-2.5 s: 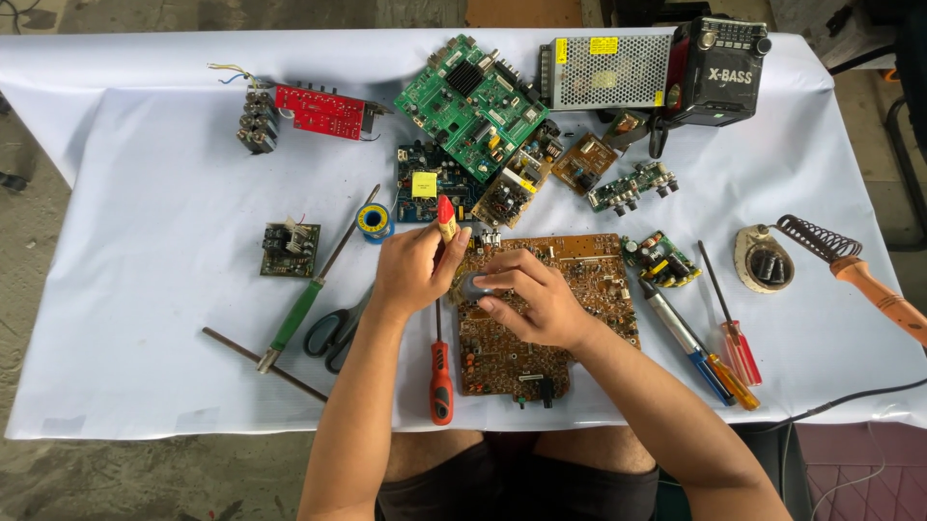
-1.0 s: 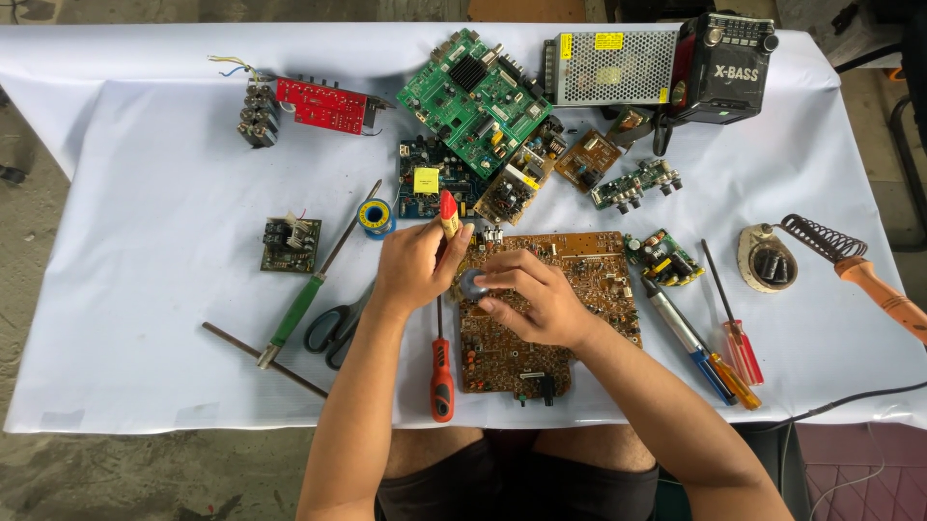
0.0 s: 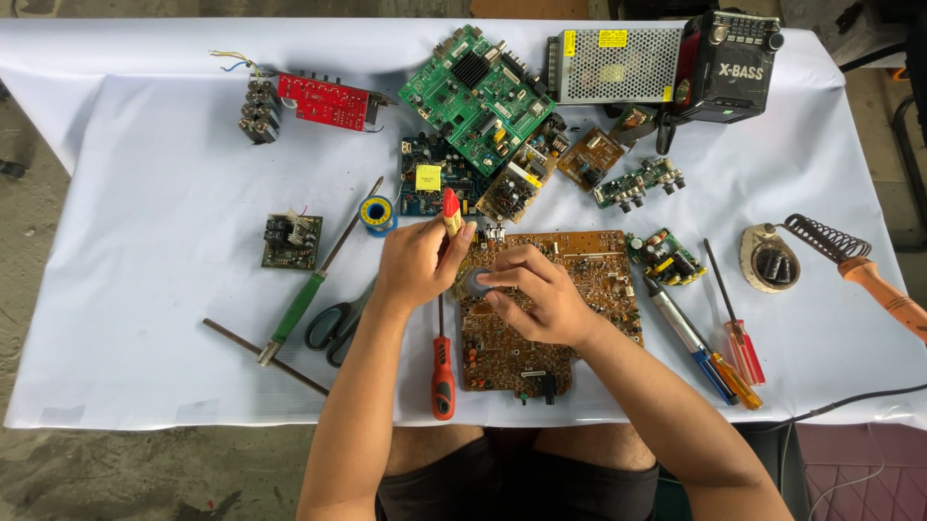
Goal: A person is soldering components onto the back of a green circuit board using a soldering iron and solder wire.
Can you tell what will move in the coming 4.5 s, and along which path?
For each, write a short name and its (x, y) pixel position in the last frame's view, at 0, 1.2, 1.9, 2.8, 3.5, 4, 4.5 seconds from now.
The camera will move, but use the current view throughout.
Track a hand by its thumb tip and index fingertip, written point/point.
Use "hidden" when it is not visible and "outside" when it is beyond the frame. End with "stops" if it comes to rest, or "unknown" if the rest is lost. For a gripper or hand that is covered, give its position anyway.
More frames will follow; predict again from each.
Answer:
right hand: (491, 293)/(484, 283) (479, 299)/(477, 275) (484, 299)/(473, 274) (478, 306)/(479, 281) (483, 306)/(478, 286) (481, 314)/(476, 298) (487, 305)/(471, 299)

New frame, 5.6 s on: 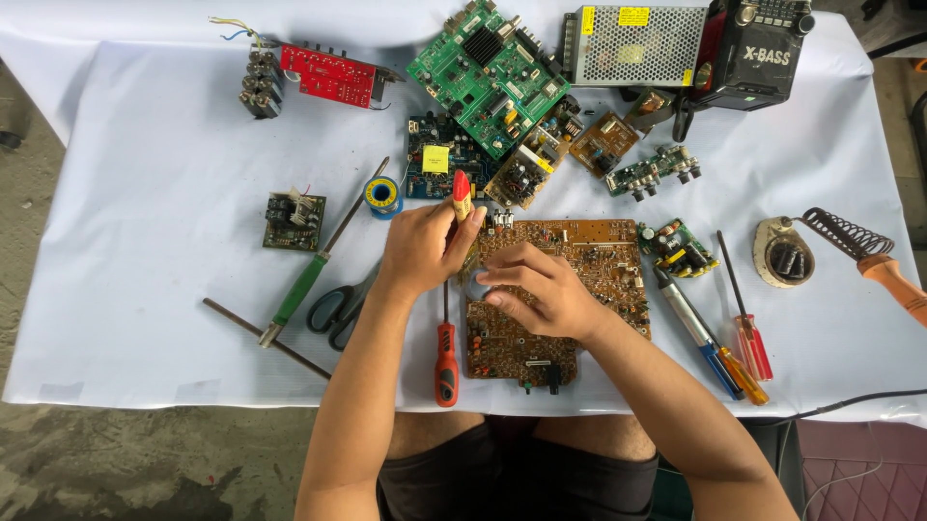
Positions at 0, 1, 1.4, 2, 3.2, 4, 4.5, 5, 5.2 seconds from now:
paintbrush with red-tipped handle: (462, 210) (462, 209) (462, 211) (476, 238) (401, 306) (408, 303) stops
stubby blue screwdriver: (477, 282) (481, 280) (488, 286) (589, 247) (527, 242) (491, 267) (429, 262) (350, 243) (348, 243)
left hand: (481, 215)/(464, 232) (481, 214)/(463, 233) (480, 214)/(461, 236) (492, 231)/(479, 252) (410, 347)/(410, 316) (426, 333)/(422, 297) (443, 269)/(428, 237) (357, 250)/(341, 239) (361, 245)/(335, 231)
right hand: (492, 293)/(480, 280) (492, 298)/(486, 279) (488, 303)/(483, 273) (590, 251)/(604, 236) (518, 245)/(515, 225) (475, 288)/(481, 244) (451, 320)/(476, 239) (511, 233)/(553, 181) (525, 224)/(546, 176)

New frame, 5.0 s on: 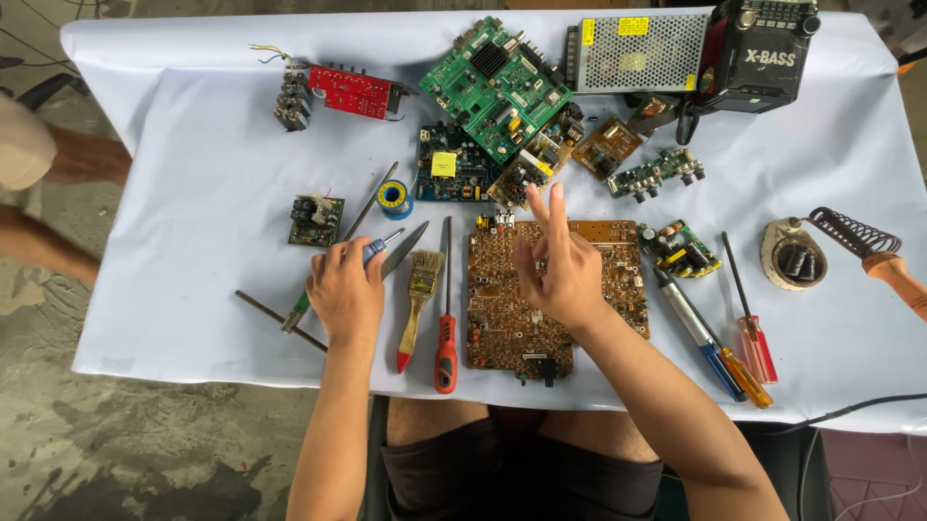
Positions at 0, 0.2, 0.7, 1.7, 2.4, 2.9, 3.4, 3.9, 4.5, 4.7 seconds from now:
large brown and green circuit board: (555, 297) (555, 297) (561, 297) (576, 300) (645, 230) (594, 272) (583, 289) (576, 292) (570, 302) (570, 303)
left hand: (381, 256)/(367, 245) (384, 250)/(360, 237) (479, 209)/(468, 195) (472, 211)/(489, 194) (532, 259)/(524, 235) (510, 237)/(497, 260) (529, 260)/(515, 225) (526, 248)/(519, 218) (534, 248)/(533, 218) (535, 247)/(532, 213)
right hand: (524, 240)/(562, 188) (538, 231)/(556, 183) (525, 407)/(527, 343) (601, 368)/(602, 334) (840, 287)/(793, 259) (697, 318)/(681, 300) (650, 353)/(645, 348) (635, 365)/(635, 388) (625, 376)/(607, 416) (625, 376)/(609, 421)

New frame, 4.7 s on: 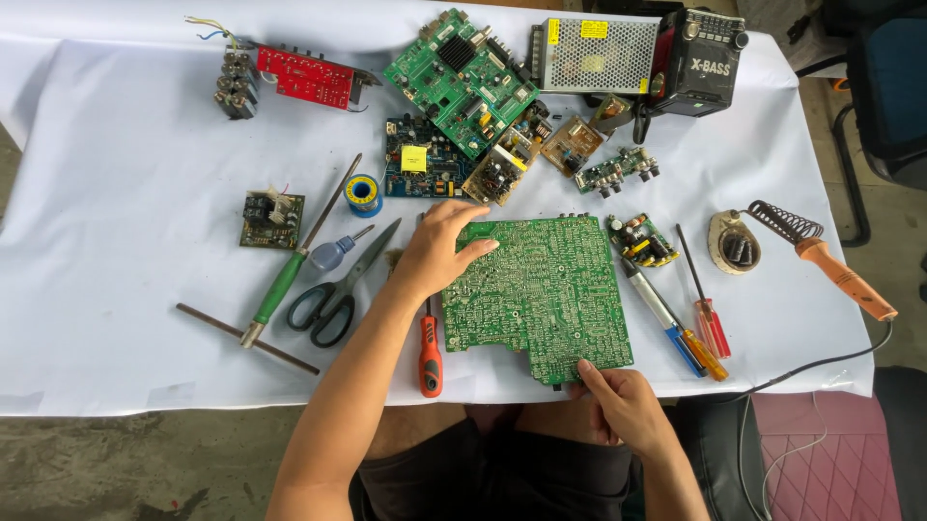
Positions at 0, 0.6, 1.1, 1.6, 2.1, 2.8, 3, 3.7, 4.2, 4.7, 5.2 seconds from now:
blue and yellow solder spool: (362, 194) (362, 194) (378, 175) (460, 229) (484, 202) (489, 223) (488, 222) (484, 236) (490, 244) stops
orange soldering iron: (829, 265) (829, 265) (829, 265) (844, 284) (804, 271) (547, 225) (552, 224) (578, 214) (632, 209) (620, 222) (612, 226)
left hand: (493, 243)/(488, 210) (454, 199)/(445, 174) (391, 176)/(382, 157) (477, 235)/(480, 203) (508, 207)/(509, 185) (498, 239)/(507, 196) (495, 235)/(503, 191) (503, 254)/(486, 242) (498, 259)/(498, 251) stops
right hand: (582, 361)/(569, 404) (578, 369)/(585, 417) (710, 343)/(696, 359) (870, 274)/(847, 273) (793, 302)/(792, 286) (523, 237)/(533, 231) (530, 236)/(540, 232) (540, 232)/(562, 220) (686, 202)/(632, 185) (641, 190)/(620, 220) (624, 195)/(610, 219)

